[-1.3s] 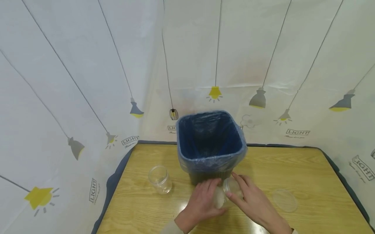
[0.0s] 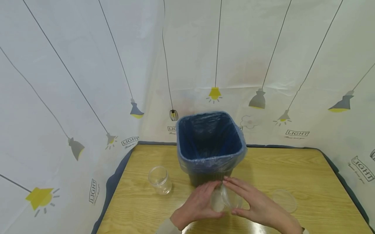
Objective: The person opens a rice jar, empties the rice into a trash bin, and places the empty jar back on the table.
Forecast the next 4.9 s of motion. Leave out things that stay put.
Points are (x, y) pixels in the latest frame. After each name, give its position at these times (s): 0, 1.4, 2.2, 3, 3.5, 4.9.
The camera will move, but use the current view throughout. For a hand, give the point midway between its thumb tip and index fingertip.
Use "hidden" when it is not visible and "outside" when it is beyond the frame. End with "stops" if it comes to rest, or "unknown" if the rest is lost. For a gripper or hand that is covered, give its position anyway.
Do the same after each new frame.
clear plastic jar: (222, 198) (222, 197) (223, 194) (221, 191) (216, 191) (215, 189)
clear round jar lid: (231, 194) (232, 195) (234, 189) (243, 186) (252, 196) (253, 206)
left hand: (221, 194) (220, 193) (222, 189) (219, 188) (214, 188) (213, 186)
right hand: (226, 192) (225, 191) (227, 181) (236, 179) (243, 185) (245, 174)

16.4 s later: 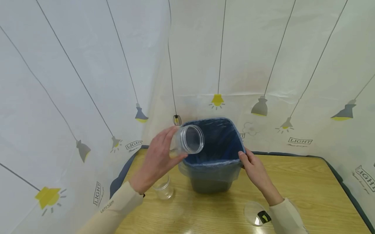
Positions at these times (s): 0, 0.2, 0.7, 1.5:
clear plastic jar: (187, 140) (183, 144) (184, 174) (211, 206)
left hand: (183, 141) (182, 145) (187, 169) (212, 203)

